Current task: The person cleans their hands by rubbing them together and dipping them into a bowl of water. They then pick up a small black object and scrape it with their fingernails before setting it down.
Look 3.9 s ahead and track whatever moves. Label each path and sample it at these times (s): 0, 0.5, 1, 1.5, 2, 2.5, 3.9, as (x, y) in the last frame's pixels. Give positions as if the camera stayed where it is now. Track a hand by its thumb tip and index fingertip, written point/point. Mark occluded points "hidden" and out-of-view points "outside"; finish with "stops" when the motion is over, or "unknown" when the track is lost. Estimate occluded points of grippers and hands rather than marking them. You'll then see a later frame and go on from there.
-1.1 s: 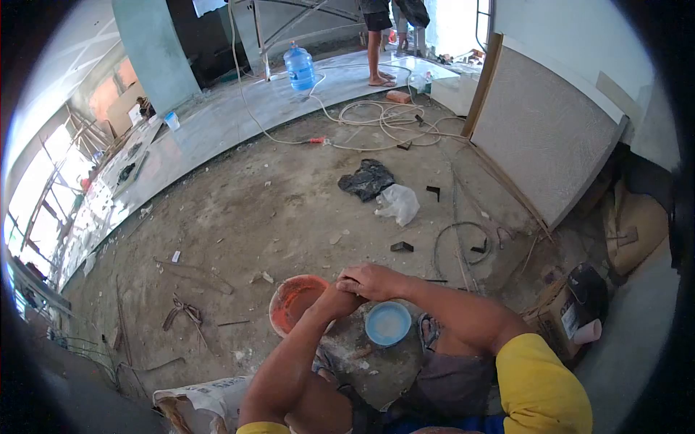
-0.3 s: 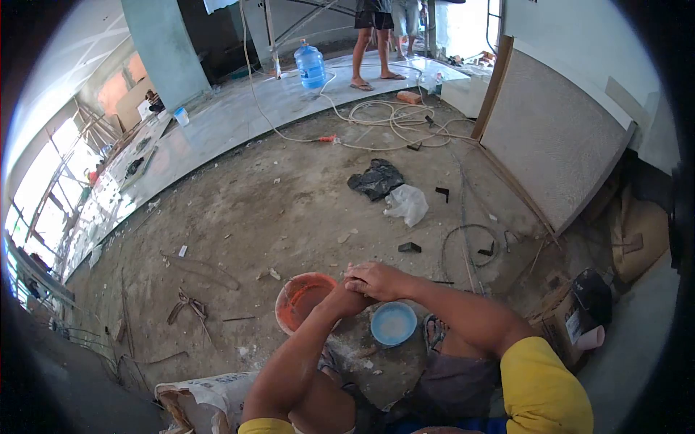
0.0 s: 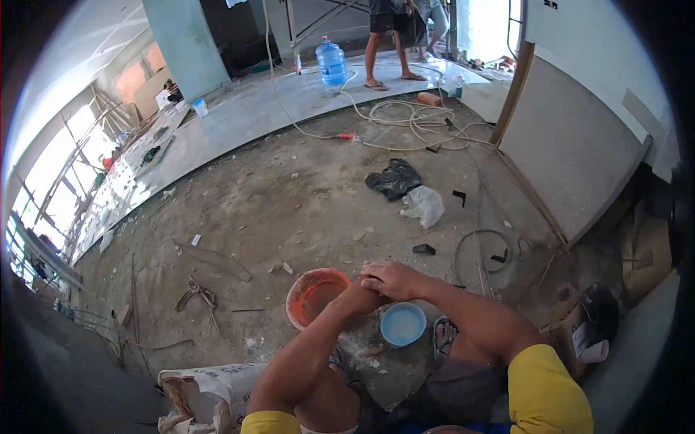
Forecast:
left hand: (389, 291)/(391, 284) (395, 300)/(391, 288) stops

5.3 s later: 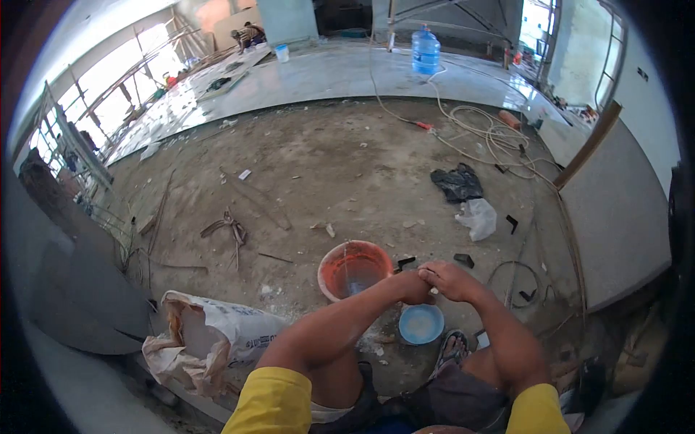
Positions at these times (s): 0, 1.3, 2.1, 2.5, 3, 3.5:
left hand: (432, 301)/(432, 286) (437, 303)/(431, 288) (430, 304)/(434, 286) (436, 293)/(443, 265) (438, 313)/(449, 292) (436, 315)/(446, 294)
right hand: (423, 272)/(422, 269) (421, 271)/(421, 272) (422, 272)/(421, 272) (474, 240)/(481, 227) (513, 383)/(519, 378) (484, 403)/(500, 399)

